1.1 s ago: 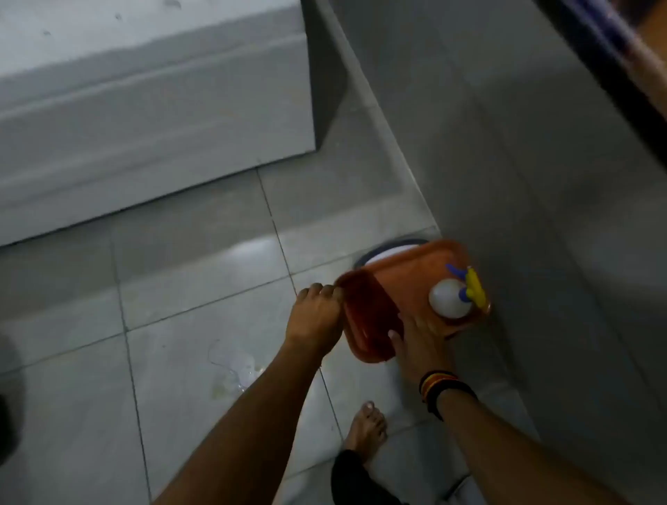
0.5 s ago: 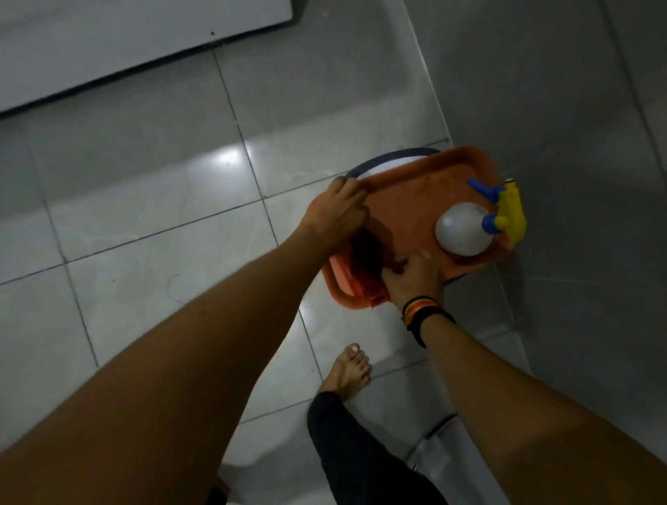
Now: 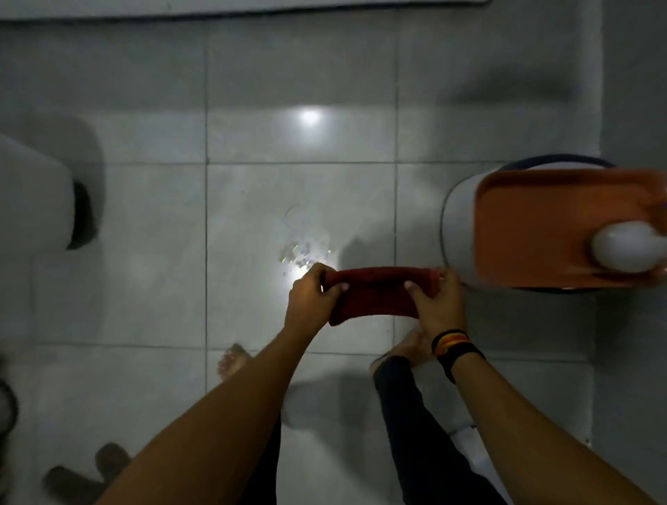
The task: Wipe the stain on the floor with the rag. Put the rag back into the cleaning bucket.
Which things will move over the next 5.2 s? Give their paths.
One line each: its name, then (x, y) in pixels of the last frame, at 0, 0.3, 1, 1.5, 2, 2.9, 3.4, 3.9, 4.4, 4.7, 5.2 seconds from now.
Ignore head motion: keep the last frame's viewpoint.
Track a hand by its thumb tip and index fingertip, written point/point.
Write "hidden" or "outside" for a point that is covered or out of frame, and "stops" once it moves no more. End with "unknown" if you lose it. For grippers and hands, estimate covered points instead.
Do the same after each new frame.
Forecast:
red rag: (379, 293) (336, 313) (300, 272) (320, 238) (330, 224) (247, 213) (278, 252) (324, 315) (329, 286) (322, 298) (368, 291)
left hand: (348, 285)/(338, 281) (316, 331)/(312, 330) (296, 318)/(251, 286) (288, 292)/(241, 261) (286, 291)/(239, 260) (288, 294)/(239, 260) (287, 294)/(241, 262) (293, 303)/(255, 277) (273, 316)/(249, 295) (278, 314)/(260, 292) (331, 294)/(328, 287)
right hand: (408, 283)/(426, 274) (344, 284)/(358, 276) (283, 281)/(286, 260) (299, 239)/(319, 223) (312, 224)/(329, 206) (238, 225)/(233, 204) (273, 261)/(266, 245) (310, 329)/(311, 307) (328, 282)/(342, 263) (323, 282)/(329, 277) (385, 285)/(387, 281)

